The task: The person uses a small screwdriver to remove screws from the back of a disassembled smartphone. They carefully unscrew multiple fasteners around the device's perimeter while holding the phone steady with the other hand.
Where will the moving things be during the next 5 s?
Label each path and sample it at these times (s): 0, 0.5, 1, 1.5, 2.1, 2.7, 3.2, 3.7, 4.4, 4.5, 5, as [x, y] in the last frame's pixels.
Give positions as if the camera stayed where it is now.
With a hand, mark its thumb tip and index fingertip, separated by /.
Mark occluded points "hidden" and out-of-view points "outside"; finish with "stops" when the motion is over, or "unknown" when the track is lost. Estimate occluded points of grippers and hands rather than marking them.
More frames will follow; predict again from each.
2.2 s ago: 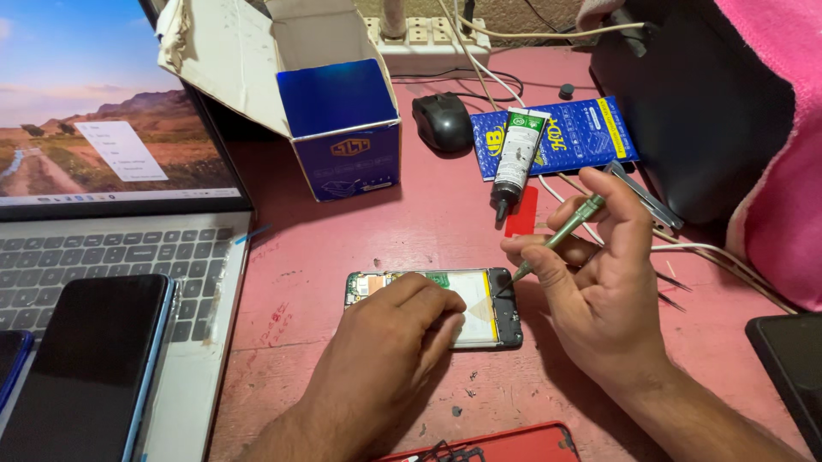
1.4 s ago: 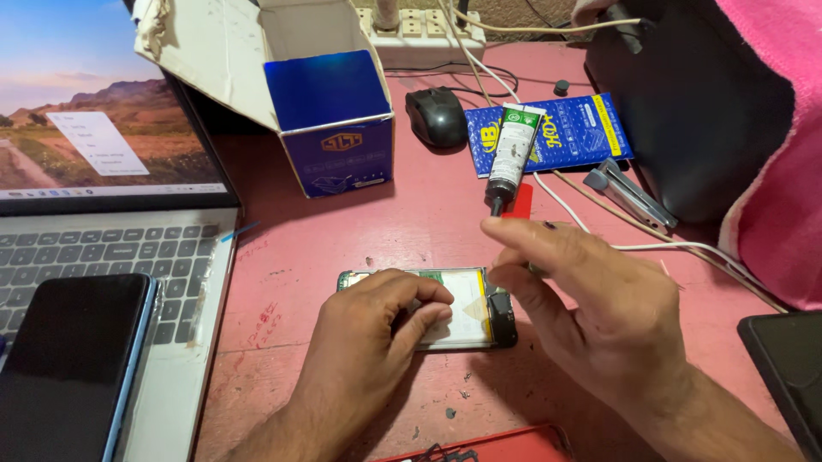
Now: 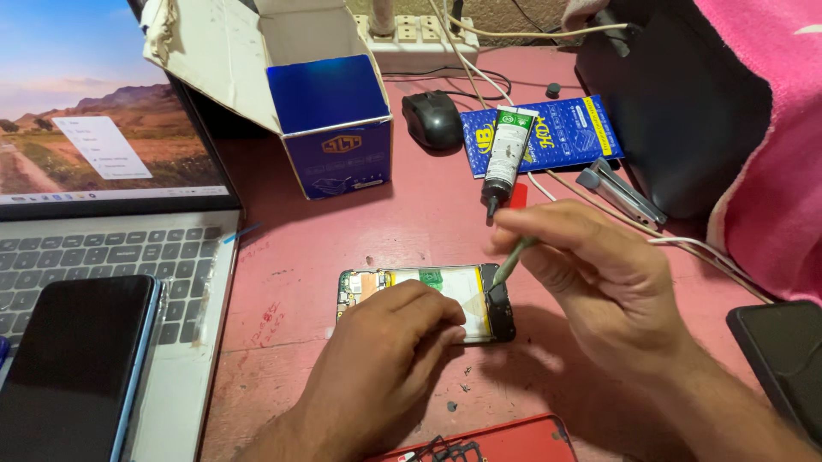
green precision screwdriver: [509, 262] [522, 254] [542, 236] [542, 253] [543, 271] [545, 269] [571, 291] [557, 288] [559, 285] [559, 282] [578, 251]
left hand: [462, 332]/[456, 324] [461, 333]/[455, 328] [459, 326]/[455, 322] [447, 318]/[444, 311] [447, 317]/[444, 315] [448, 319]/[445, 323] [464, 338]/[453, 332] stops
right hand: [522, 265]/[506, 229] [536, 253]/[523, 205] [538, 263]/[520, 200] [472, 329]/[451, 252] [520, 286]/[522, 229] [517, 288]/[520, 230] [527, 303]/[522, 285] [518, 291]/[511, 278] [517, 295]/[502, 266] [519, 298]/[510, 279] [561, 238]/[553, 199]

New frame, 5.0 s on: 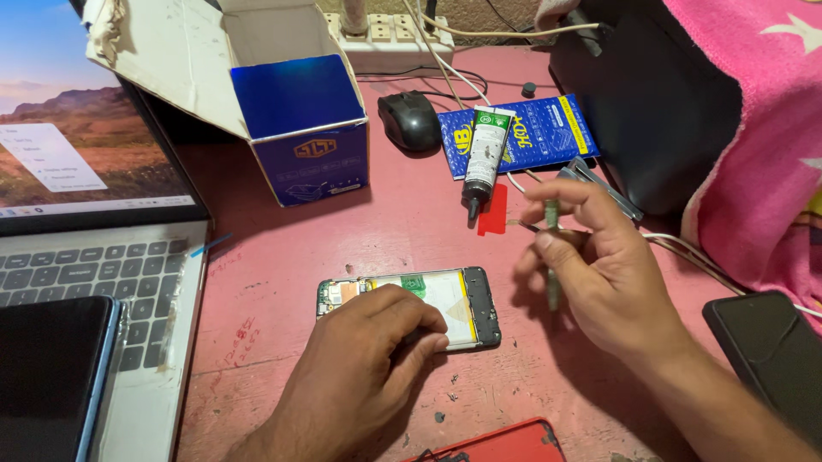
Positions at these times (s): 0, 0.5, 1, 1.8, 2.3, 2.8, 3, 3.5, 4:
green precision screwdriver: [552, 250] [484, 247] [502, 252] [543, 256] [562, 222] [577, 221] [573, 223] [543, 237] [540, 250]
left hand: [441, 341]/[430, 342] [456, 392]/[446, 382] [460, 332]/[461, 299] [462, 253]/[455, 254] [491, 283]/[485, 280] [486, 281]/[485, 277] [486, 281]/[482, 276] [476, 287]/[496, 274] [467, 285]/[477, 282]
right hand: [535, 237]/[527, 199] [479, 289]/[469, 270] [500, 300]/[497, 296] [563, 234]/[545, 190] [545, 237]/[615, 140] [563, 228]/[633, 149] [558, 233]/[622, 164] [510, 256]/[562, 194] [493, 277]/[536, 217]

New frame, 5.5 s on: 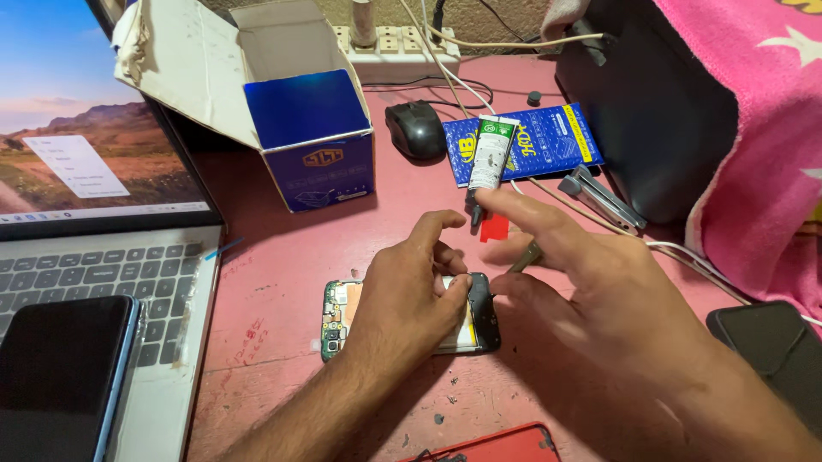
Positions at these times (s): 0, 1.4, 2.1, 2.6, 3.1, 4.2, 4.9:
green precision screwdriver: [525, 258] [553, 298] [562, 245] [517, 235] [509, 226] [496, 231] [496, 231]
left hand: [465, 278]/[458, 218] [466, 267]/[468, 258] [496, 285]/[490, 272] [463, 288]/[473, 262] [455, 302]/[470, 258] [474, 294]/[435, 205] [473, 292]/[439, 206]
right hand: [502, 285]/[487, 199] [523, 278]/[500, 281] [555, 247]/[613, 196] [497, 253]/[515, 200] [494, 235]/[519, 170] [477, 252]/[485, 154] [481, 257]/[484, 154]

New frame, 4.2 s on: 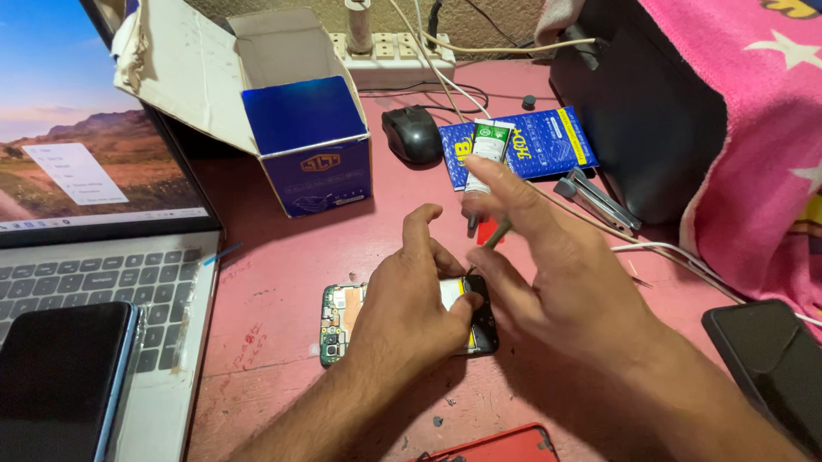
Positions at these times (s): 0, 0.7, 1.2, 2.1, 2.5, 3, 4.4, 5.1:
green precision screwdriver: [495, 237] [494, 237] [495, 331] [494, 379] [476, 383] [543, 303] [514, 306] [512, 319]
disassembled smartphone: [408, 320] [411, 318] [409, 319] [409, 319] [411, 320] [390, 342] [386, 338] [382, 335]
left hand: [473, 300]/[433, 211] [471, 297]/[438, 212] [448, 273]/[429, 205] [442, 262]/[435, 217] [445, 363]/[439, 313] [421, 395]/[443, 343] [426, 381]/[433, 340] [413, 370]/[408, 310]
right hand: [475, 258]/[483, 162] [479, 263]/[482, 161] [487, 358]/[465, 340] [483, 398]/[467, 391] [471, 405]/[470, 386] [505, 320]/[489, 304] [487, 351]/[495, 337] [487, 340]/[491, 335]

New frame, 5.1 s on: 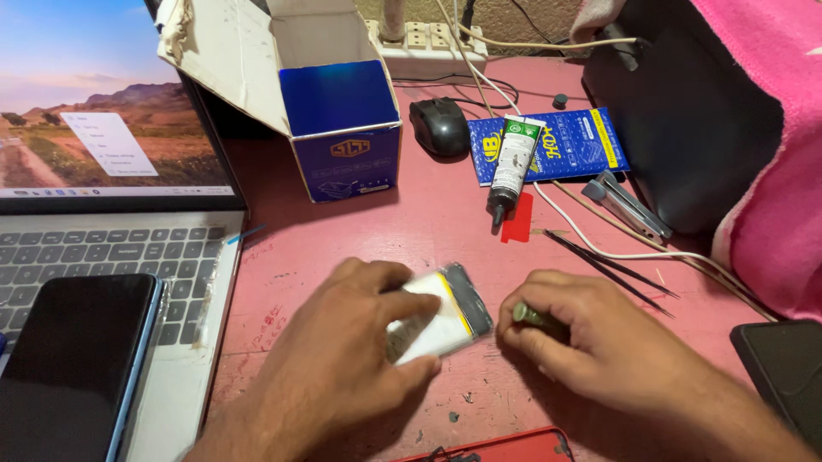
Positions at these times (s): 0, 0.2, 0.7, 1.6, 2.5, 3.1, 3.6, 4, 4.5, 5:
green precision screwdriver: [539, 321] [523, 338] [522, 340] [549, 303] [530, 337] [536, 386] [538, 443] [536, 393] [570, 283] [511, 311]
disassembled smartphone: [408, 329] [393, 309] [398, 337] [401, 343] [415, 346] [406, 347] [406, 344] [405, 345] [388, 320] [387, 320]
black plastic motherboard cover: [450, 458] [450, 458] [450, 458] [450, 458] [450, 458] [450, 458] [507, 449] [494, 421] [515, 311] [452, 350]
left hand: [439, 366]/[435, 305] [421, 341]/[398, 284] [406, 327]/[388, 254] [410, 346]/[407, 332] [459, 353]/[480, 321] [391, 374]/[413, 225] [409, 352]/[357, 191] [410, 366]/[377, 209] [418, 326]/[332, 234] [393, 390]/[409, 288]
right hand: [513, 340]/[517, 336] [503, 361]/[506, 357] [501, 363]/[506, 359] [519, 315]/[513, 297] [511, 352]/[504, 334] outside outside/[529, 446] [552, 408]/[492, 393] [545, 303]/[535, 301] [482, 327]/[471, 321]

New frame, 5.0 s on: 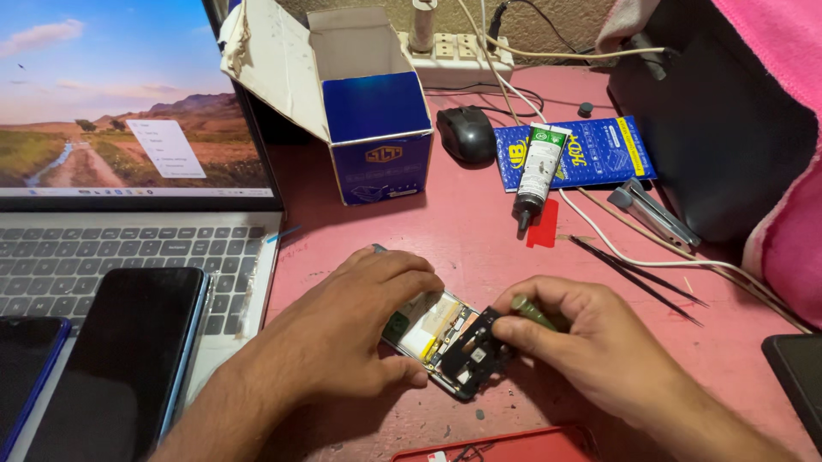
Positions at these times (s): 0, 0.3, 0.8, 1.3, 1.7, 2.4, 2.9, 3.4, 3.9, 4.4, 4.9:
green precision screwdriver: [534, 314] [512, 315] [507, 308] [523, 323] [525, 335] [547, 341] [536, 332] [519, 347] [526, 330] [526, 328] [539, 333]
left hand: [420, 387]/[435, 290] [419, 396]/[426, 296] [451, 377]/[434, 288] [459, 383]/[469, 301] [446, 380]/[451, 295] [446, 385]/[456, 308] [434, 383]/[460, 314] [447, 371]/[477, 289] [448, 359]/[458, 271] [445, 328]/[435, 256] [450, 330]/[434, 257]
right hand: [506, 329]/[495, 324] [491, 328]/[475, 305] [487, 322]/[478, 303] [494, 340]/[485, 311] [506, 355]/[482, 323] [538, 353]/[506, 339] [511, 356]/[507, 335] [492, 367]/[480, 326] [501, 344]/[483, 312] [497, 345]/[482, 311] [517, 343]/[493, 319]

